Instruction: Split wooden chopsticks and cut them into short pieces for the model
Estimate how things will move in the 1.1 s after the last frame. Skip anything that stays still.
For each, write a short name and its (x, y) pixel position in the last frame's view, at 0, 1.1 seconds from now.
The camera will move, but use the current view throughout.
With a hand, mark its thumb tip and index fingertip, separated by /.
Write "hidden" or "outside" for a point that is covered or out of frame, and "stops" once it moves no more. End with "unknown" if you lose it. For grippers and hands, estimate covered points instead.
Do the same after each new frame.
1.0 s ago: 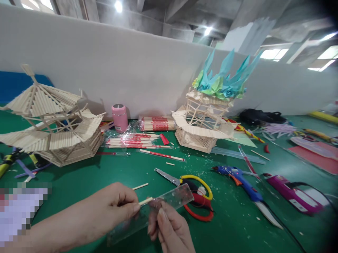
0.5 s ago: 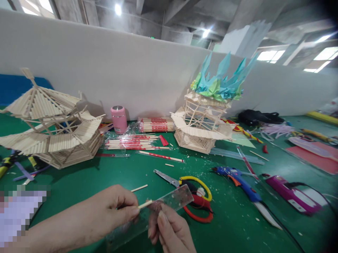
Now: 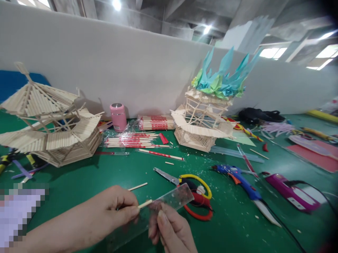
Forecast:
left hand: (140, 209)/(131, 226) (145, 210)/(136, 234)
right hand: (158, 209)/(145, 216) (146, 214)/(144, 214)

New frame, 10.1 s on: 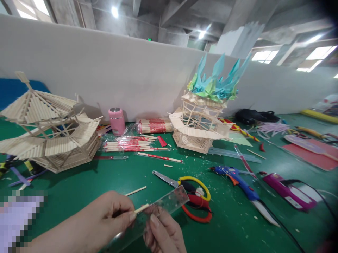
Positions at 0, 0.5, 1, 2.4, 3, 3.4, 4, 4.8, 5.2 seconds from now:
clear plastic ruler: hidden (148, 217) (149, 216) hidden hidden hidden (153, 210) (157, 193) (159, 192)
wooden chopstick: (135, 212) (136, 210) (136, 208) (137, 211) (137, 211) (136, 210) (135, 206) (131, 194) (134, 191)
left hand: (141, 211)/(126, 229) (144, 209)/(134, 232) (146, 210)/(141, 235) (142, 211)/(136, 233) (142, 211)/(133, 232) (142, 211)/(134, 233) (138, 207)/(130, 223) (126, 196)/(119, 212) (123, 199)/(125, 213)

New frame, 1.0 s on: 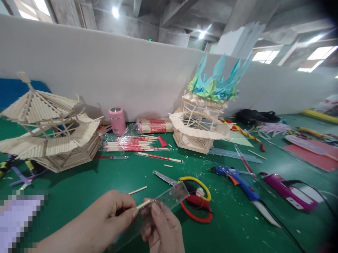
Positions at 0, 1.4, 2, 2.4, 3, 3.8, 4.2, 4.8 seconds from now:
clear plastic ruler: (149, 216) hidden hidden hidden (153, 210) (157, 193) (159, 192) (161, 189)
wooden chopstick: (137, 208) (138, 211) (137, 211) (137, 210) (136, 206) (132, 194) (134, 191) (137, 186)
left hand: (146, 210)/(142, 235) (143, 211)/(136, 233) (142, 211)/(134, 232) (142, 211)/(135, 233) (139, 207)/(130, 223) (126, 196)/(119, 212) (124, 199)/(125, 213) (116, 196)/(128, 188)

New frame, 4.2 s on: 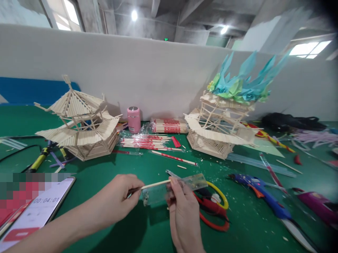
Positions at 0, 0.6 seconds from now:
left hand: (142, 191)/(142, 204) (135, 187)/(145, 182)

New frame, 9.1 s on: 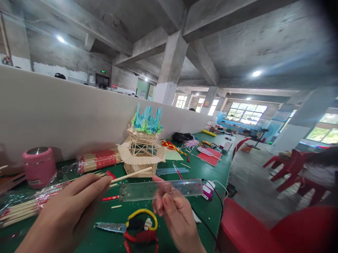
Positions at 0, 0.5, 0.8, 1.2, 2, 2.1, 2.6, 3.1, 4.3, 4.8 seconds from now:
clear plastic ruler: (161, 190) (171, 186) (166, 188) (142, 192) (123, 201) (123, 201) (120, 208) (120, 211) (118, 208) (116, 210)
wooden chopstick: (124, 177) (125, 175) (125, 173) (108, 178) (86, 196) (83, 200) (81, 211) (81, 212) stops
right hand: (165, 195)/(152, 209) (176, 190)/(164, 186) (170, 193)/(160, 207) (147, 196)/(134, 214) (125, 205)/(114, 231) (125, 207)/(113, 232) (122, 213)/(109, 238) (122, 215)/(109, 241) (120, 211)/(109, 233) (120, 212)/(107, 234)

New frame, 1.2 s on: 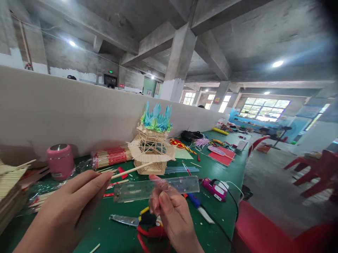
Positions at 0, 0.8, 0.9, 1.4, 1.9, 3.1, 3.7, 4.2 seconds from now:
clear plastic ruler: (157, 189) (139, 197) (139, 197) (136, 203) (135, 205) (134, 203) (132, 204) (130, 205)
wooden chopstick: (124, 174) (105, 190) (103, 193) (101, 203) (101, 204) stops
left hand: (103, 191)/(113, 177) (78, 208)/(92, 195) (74, 211)/(91, 198) (72, 219)/(88, 210) (73, 223)/(89, 209) (72, 219)/(86, 211) (72, 225)/(86, 212) (73, 227)/(88, 209)
right hand: (162, 193)/(149, 209) (141, 201)/(131, 224) (141, 203)/(130, 225) (138, 208)/(127, 231) (138, 210)/(127, 234) (136, 206)/(126, 225) (136, 207)/(125, 226) (135, 205)/(125, 228)

